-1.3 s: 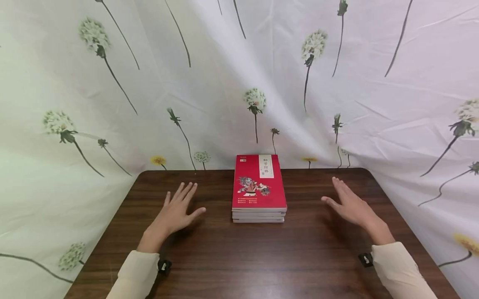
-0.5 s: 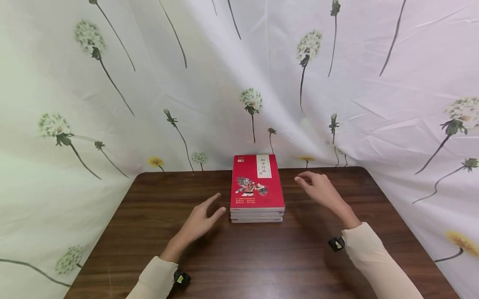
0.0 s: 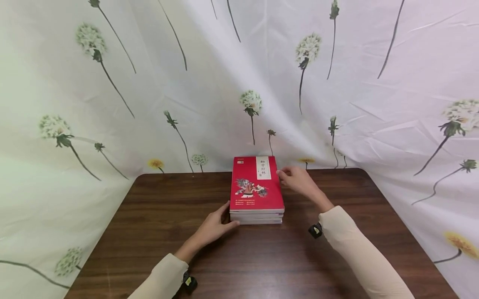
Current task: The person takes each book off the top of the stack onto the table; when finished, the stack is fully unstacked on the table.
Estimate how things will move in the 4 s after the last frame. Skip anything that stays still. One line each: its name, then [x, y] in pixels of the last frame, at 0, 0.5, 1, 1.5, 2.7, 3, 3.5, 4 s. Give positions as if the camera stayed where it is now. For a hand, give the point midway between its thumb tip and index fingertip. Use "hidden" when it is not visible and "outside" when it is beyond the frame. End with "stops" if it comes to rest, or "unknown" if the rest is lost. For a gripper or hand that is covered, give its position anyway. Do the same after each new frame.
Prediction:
red book with white title strip: [256, 184] [256, 183] [258, 182] [262, 181] [292, 170] [305, 169] [329, 171] [349, 178]
right hand: [268, 174] [264, 181] [266, 182] [269, 180] [297, 164] [311, 163] [336, 163] [356, 173]

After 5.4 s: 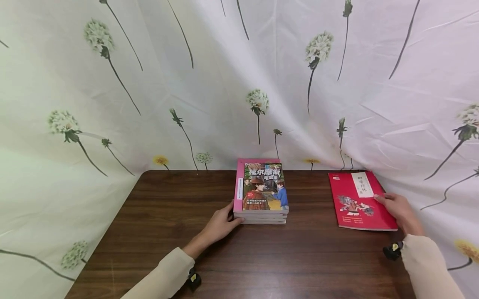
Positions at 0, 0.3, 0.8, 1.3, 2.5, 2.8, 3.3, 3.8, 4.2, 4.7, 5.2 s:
right hand: [371, 197] [370, 202] [371, 199] [362, 200] [323, 175] [307, 172] [283, 169] [273, 178] [269, 188] [271, 189] [273, 184]

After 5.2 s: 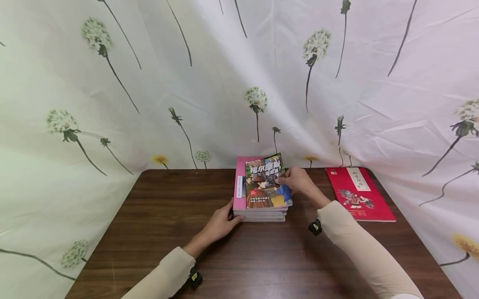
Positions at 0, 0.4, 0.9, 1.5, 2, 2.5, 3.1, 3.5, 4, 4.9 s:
dark detective cartoon book: [268, 182] [272, 180] [280, 174] [299, 170] [313, 171] [316, 179] [309, 188] stops
right hand: [272, 182] [274, 175] [284, 167] [300, 166] [315, 167] [318, 177] [309, 185] [308, 188] [306, 190] [305, 181]

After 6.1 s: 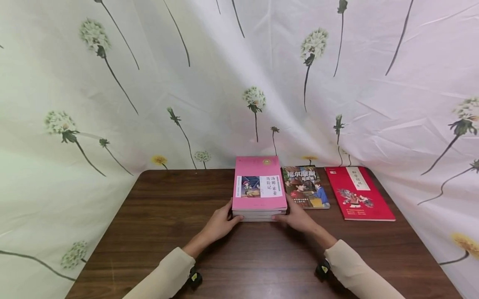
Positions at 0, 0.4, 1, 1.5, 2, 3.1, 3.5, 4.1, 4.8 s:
pink book with white label: [259, 183] [259, 183] [259, 183] [259, 182] [258, 183] [249, 183] [236, 183] [216, 178] [201, 184]
left hand: [230, 204] [230, 206] [221, 182] [230, 184] [229, 185] [223, 173] [212, 171] [193, 167] [180, 174]

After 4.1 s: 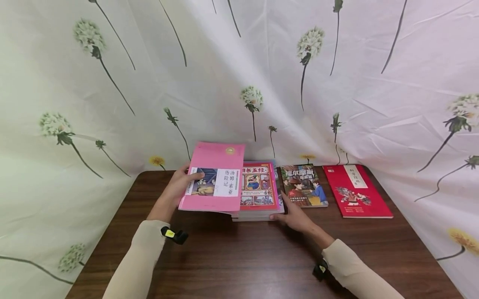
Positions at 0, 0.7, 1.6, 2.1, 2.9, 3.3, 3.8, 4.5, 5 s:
pink book with white label: [214, 178] [199, 185] [207, 193] [208, 195] [207, 193] [204, 193] stops
left hand: [191, 167] [177, 175] [183, 185] [195, 191] [197, 191] [194, 191] [195, 186] [220, 180] [230, 191]

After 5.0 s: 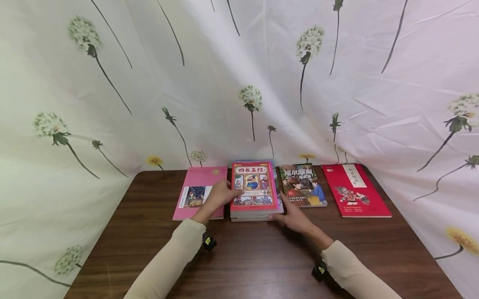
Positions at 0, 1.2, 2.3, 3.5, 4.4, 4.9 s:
orange-red comic panel book: [253, 186] [248, 181] [208, 171] [155, 183] [157, 191] [160, 192]
left hand: [229, 191] [225, 176] [187, 169] [134, 177] [133, 188] [148, 193]

